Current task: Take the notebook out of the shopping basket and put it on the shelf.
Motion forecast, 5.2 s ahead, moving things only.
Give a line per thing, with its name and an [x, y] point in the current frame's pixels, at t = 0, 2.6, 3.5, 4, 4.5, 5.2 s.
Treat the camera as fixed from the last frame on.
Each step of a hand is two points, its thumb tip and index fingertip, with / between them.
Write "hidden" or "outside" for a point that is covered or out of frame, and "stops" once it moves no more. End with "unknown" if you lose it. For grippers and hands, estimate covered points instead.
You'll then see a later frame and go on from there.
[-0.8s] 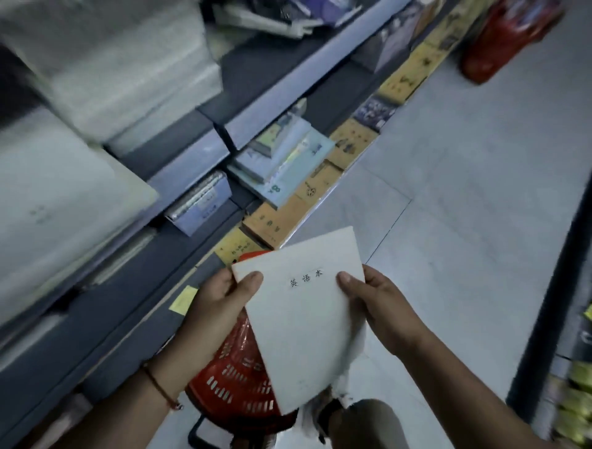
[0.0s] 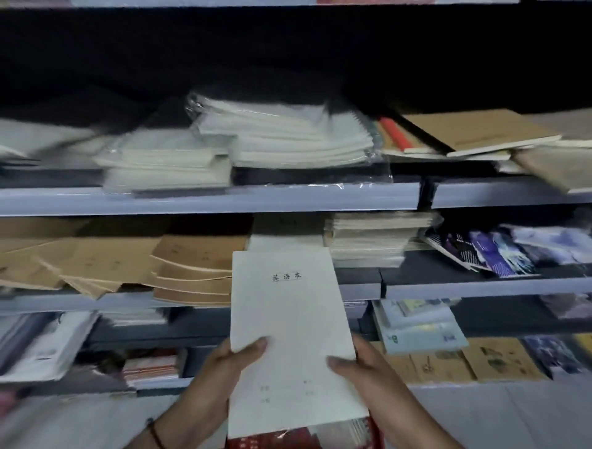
white English exercise book: [290, 338] hidden hidden [272, 242] [272, 242] hidden
bunch of thin white notebooks: hidden [339, 434] [336, 418] [333, 403] [344, 381] [270, 285]
left hand: [270, 347]/[274, 335] [323, 421]/[327, 406] unknown
right hand: [323, 364]/[321, 339] outside/[350, 437] outside/[352, 435] [364, 407]/[355, 401] [383, 368]/[375, 354] [293, 302]/[298, 281]

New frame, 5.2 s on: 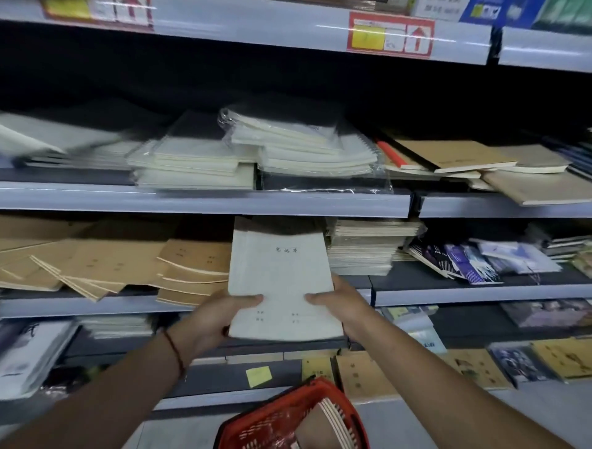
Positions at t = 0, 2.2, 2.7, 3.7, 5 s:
brown kraft notebook: [328, 430] [328, 430] outside [334, 425] [443, 304]
left hand: [264, 302]/[266, 295] [317, 426]/[324, 404] [293, 444]/[300, 437] [325, 390]/[328, 397] [400, 305]/[382, 276]
right hand: [303, 298]/[305, 280] outside/[342, 447] outside/[345, 446] [362, 427]/[356, 423] [526, 349]/[484, 283]

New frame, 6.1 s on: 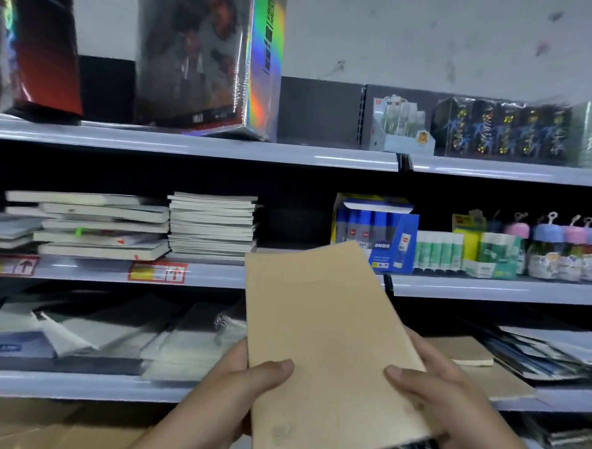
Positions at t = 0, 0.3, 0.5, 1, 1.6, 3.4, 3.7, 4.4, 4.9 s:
brown kraft notebook: [331, 354] [400, 395] [479, 420] [520, 358] [477, 349] hidden hidden hidden [475, 361]
left hand: [298, 376]/[298, 336] outside/[377, 404] outside [496, 378]/[473, 355] [456, 364]/[441, 352] unknown
right hand: [383, 391]/[371, 330] [457, 423]/[425, 370] outside/[484, 412] [539, 370]/[528, 359] [504, 361]/[512, 360] outside outside outside outside

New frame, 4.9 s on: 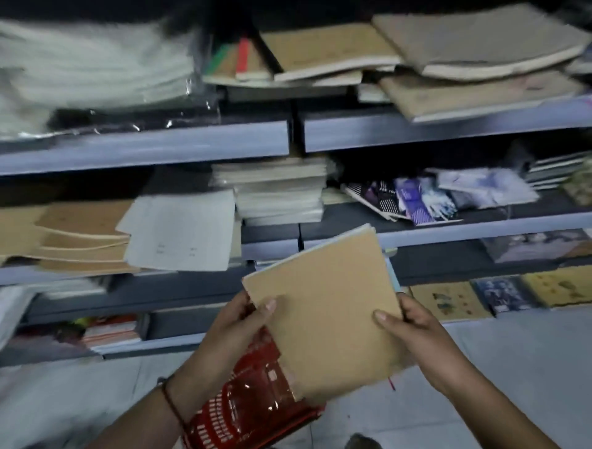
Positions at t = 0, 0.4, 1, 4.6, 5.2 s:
brown kraft notebook: [328, 315] [498, 163] outside hidden outside
brown kraft notebook: hidden hidden hidden [277, 344] [366, 272]
left hand: [278, 303]/[278, 296] [387, 267]/[374, 251] [406, 0]/[396, 19] [247, 328]/[244, 325] [354, 339]/[336, 307]
right hand: [376, 316]/[372, 306] [495, 195]/[482, 181] outside [308, 365]/[302, 351] [411, 278]/[396, 262]

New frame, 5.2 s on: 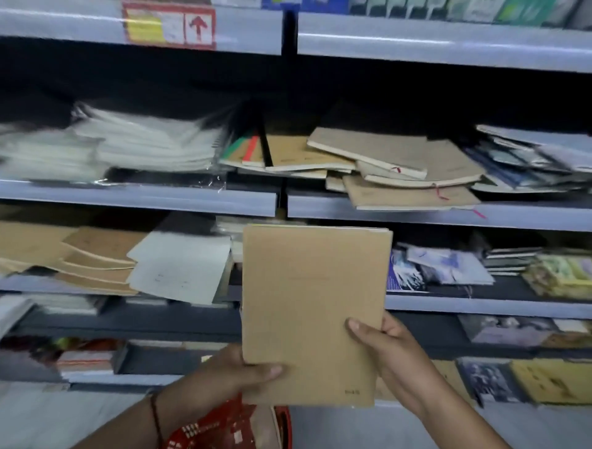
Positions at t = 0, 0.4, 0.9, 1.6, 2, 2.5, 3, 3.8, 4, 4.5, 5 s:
brown kraft notebook: [313, 315] [350, 277] [402, 176] [401, 142] [429, 143] stops
brown kraft notebook: hidden hidden hidden hidden [264, 409] [264, 409] [264, 409] [254, 395] [251, 390] [239, 373] [277, 335]
left hand: [290, 364]/[289, 344] [329, 324]/[320, 308] [372, 192]/[375, 195] [400, 151]/[386, 138] [300, 298]/[297, 298] unknown
right hand: [350, 327]/[343, 313] [391, 296]/[393, 266] [458, 194]/[451, 172] [446, 149]/[455, 152] [336, 279]/[328, 275] [293, 436]/[305, 424] [276, 443]/[279, 413] unknown

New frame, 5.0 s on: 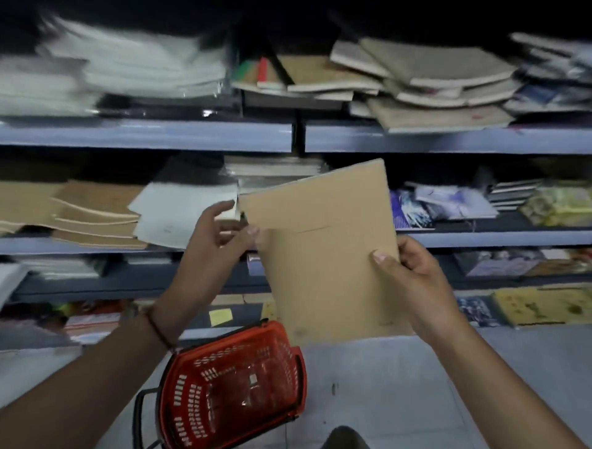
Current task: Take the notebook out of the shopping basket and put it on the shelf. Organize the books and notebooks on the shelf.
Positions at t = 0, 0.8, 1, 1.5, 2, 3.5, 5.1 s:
brown kraft notebook: [328, 255] [432, 48] [438, 21] [412, 46] [399, 9] hidden hidden
left hand: [256, 226]/[242, 202] [346, 74]/[348, 77] [363, 35]/[355, 10] [353, 28]/[355, 28] [256, 41]/[245, 15] outside outside
right hand: [376, 254]/[375, 249] [464, 99]/[455, 80] [469, 47]/[476, 45] [438, 55]/[436, 72] [384, 44]/[372, 49] outside unknown

